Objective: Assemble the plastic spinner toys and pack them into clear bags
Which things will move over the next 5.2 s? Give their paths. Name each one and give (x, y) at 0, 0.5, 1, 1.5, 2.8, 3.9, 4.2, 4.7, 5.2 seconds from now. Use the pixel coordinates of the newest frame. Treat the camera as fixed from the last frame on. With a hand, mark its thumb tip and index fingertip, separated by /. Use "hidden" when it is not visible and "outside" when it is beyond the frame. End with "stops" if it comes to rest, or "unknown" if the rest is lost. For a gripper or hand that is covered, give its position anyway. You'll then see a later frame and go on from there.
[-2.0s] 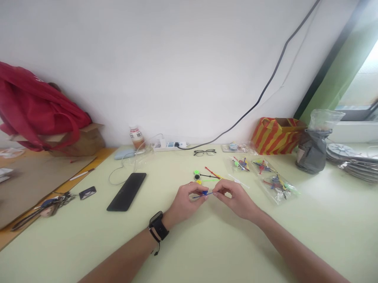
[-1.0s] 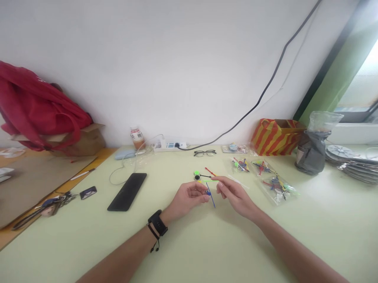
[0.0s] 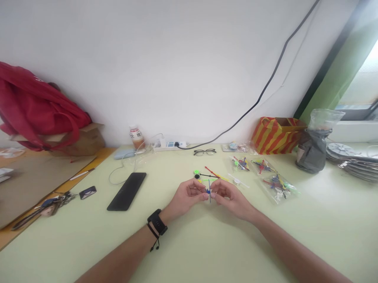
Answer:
blue plastic spinner: (209, 192) (207, 192) (207, 192) (207, 190) (206, 189) (209, 192) (214, 197) (229, 185) (232, 184)
left hand: (209, 197)/(203, 192) (207, 192)/(207, 189) (207, 192)/(207, 188) (206, 191)/(207, 187) (207, 189)/(205, 186) (210, 195)/(207, 193) (197, 184)/(197, 184) (195, 187)/(198, 182) (199, 192)/(203, 189)
right hand: (212, 193)/(212, 191) (216, 194)/(208, 181) (211, 193)/(214, 196) (213, 195)/(210, 178) (213, 191)/(214, 171) (211, 194)/(212, 196) (219, 199)/(218, 201) (232, 188)/(231, 190) (236, 183)/(231, 182)

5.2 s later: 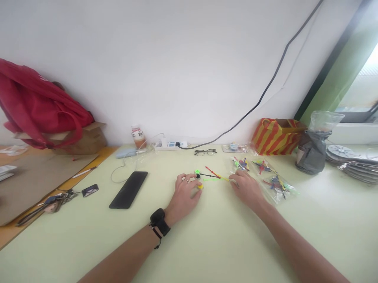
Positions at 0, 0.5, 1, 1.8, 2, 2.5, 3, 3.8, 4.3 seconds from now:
blue plastic spinner: (233, 184) (238, 183) (243, 182) stops
yellow round spinner base: (201, 186) (202, 188) (206, 195) (206, 192) (207, 191) (207, 191) (209, 192) (208, 194) (211, 196)
yellow plastic arrow: (224, 178) (225, 184) (222, 185) (214, 181) (211, 186) (206, 190) (205, 191) (208, 195) (213, 193)
left hand: (199, 191)/(203, 188) (200, 192)/(205, 189) (205, 199)/(208, 196) (211, 199)/(209, 192) (211, 199)/(210, 191) (211, 199)/(211, 190) (212, 198)/(213, 192) (208, 197)/(210, 195) (213, 202)/(213, 198)
right hand: (236, 183)/(231, 182) (227, 186)/(225, 186) (224, 188)/(222, 189) (216, 187)/(213, 184) (216, 187)/(212, 189) (214, 191)/(209, 195) (216, 191)/(208, 183) (215, 193)/(209, 185) (216, 189)/(211, 183)

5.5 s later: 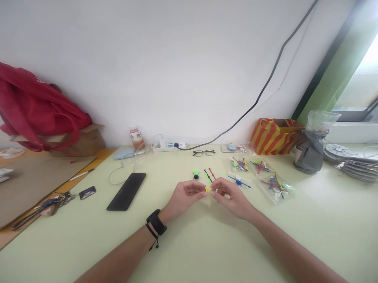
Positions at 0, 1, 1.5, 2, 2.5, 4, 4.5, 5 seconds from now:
yellow round spinner base: (207, 190) (235, 173) (234, 180) hidden hidden (234, 180) stops
yellow plastic arrow: (209, 192) (233, 170) (233, 178) hidden hidden (235, 181) stops
red round spinner base: (190, 184) (190, 184) (191, 184) (201, 195) (205, 199) (203, 187) (205, 191) (206, 194)
red plastic arrow: (213, 175) (213, 175) (213, 175) (212, 175) (220, 185) (209, 186) (203, 191) (203, 195)
left hand: (208, 195)/(206, 190) (196, 190)/(197, 179) (196, 191)/(197, 185) (205, 201)/(209, 194) (207, 204)/(207, 202) (209, 198)/(207, 187) (209, 197)/(211, 192) (208, 198)/(209, 195)
right hand: (212, 192)/(213, 192) (233, 175)/(232, 175) (236, 180)/(235, 183) (219, 190)/(213, 182) (223, 186)/(221, 188) (218, 186)/(213, 180) (211, 194)/(211, 187) (214, 188)/(211, 184)

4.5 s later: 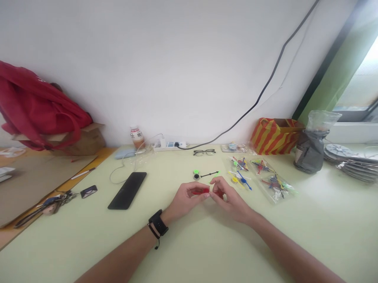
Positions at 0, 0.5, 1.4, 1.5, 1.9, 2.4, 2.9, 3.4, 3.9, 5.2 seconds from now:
red plastic arrow: (203, 190) (203, 194) (209, 192) (209, 192) (209, 192) (209, 193) (209, 190) (209, 193) (212, 190) hidden
black round spinner base: (197, 176) (197, 176) (197, 176) (197, 176) (197, 176) (197, 176) (197, 176) (197, 176) (197, 176) (203, 191)
left hand: (210, 196)/(211, 191) (209, 197)/(209, 194) (208, 195)/(205, 190) (208, 194)/(205, 190) (208, 193)/(205, 190) (208, 194)/(205, 189) (207, 193)/(205, 188) (208, 196)/(205, 190) (206, 192)/(206, 186) (204, 193)/(206, 187)
right hand: (212, 193)/(211, 187) (215, 187)/(212, 183) (220, 185)/(214, 173) (218, 187)/(213, 174) (216, 188)/(223, 195) (213, 192)/(210, 186) (220, 185)/(217, 190) (210, 193)/(211, 196) (211, 193)/(214, 197) (209, 190)/(204, 178)

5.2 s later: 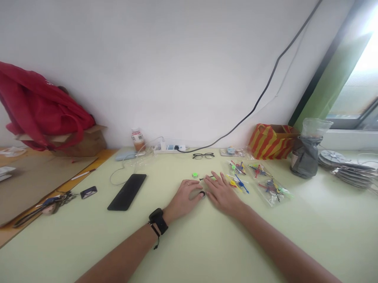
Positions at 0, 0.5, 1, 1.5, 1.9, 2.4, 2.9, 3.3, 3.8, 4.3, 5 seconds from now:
black round spinner base: (202, 193) (196, 183) (197, 186) (198, 185) (198, 185) (199, 185) (199, 185) (202, 191) (203, 193) stops
black plastic arrow: (208, 178) (201, 194) (197, 218) (200, 204) (201, 207) (206, 194) (206, 184) (202, 193) (203, 195) stops
left hand: (203, 195)/(205, 189) (199, 185)/(199, 182) (199, 186)/(200, 184) (191, 189)/(201, 193) (202, 196)/(208, 197) (198, 187)/(202, 184) (203, 193)/(201, 185) (205, 197)/(205, 190) (205, 198)/(206, 194) (204, 197)/(205, 193) (203, 199)/(206, 196)
right hand: (208, 192)/(203, 181) (207, 197)/(199, 201) (202, 212)/(200, 218) (208, 204)/(203, 208) (209, 209)/(204, 212) (209, 199)/(204, 199) (210, 196)/(203, 190) (210, 196)/(204, 195) (210, 198)/(202, 191) stops

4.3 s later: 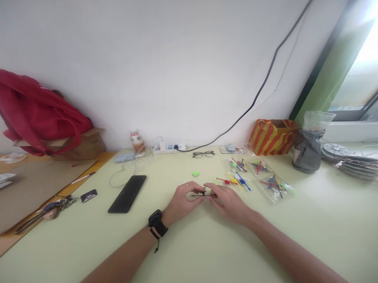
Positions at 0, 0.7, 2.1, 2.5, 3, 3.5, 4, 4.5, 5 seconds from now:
black round spinner base: (203, 193) (205, 195) (204, 189) (205, 189) (205, 191) (203, 188) (207, 191) (220, 188) (230, 186)
black plastic arrow: (204, 196) (203, 197) (206, 191) (206, 190) (207, 191) (205, 190) (208, 194) (225, 184) (230, 185)
green plastic arrow: (211, 190) (211, 190) (211, 190) (211, 190) (211, 190) (211, 190) (211, 190) (211, 190) (201, 206)
left hand: (205, 197)/(206, 193) (204, 199)/(207, 196) (206, 193)/(205, 189) (205, 192)/(203, 188) (205, 193)/(204, 188) (204, 190)/(202, 186) (207, 195)/(206, 191) (200, 195)/(201, 178) (198, 193)/(200, 181)
right hand: (211, 199)/(204, 189) (211, 198)/(204, 191) (216, 188)/(210, 179) (213, 186)/(227, 199) (209, 191)/(208, 187) (211, 189)/(220, 203) (209, 194)/(207, 193) (230, 187)/(220, 180) (210, 203)/(208, 208)

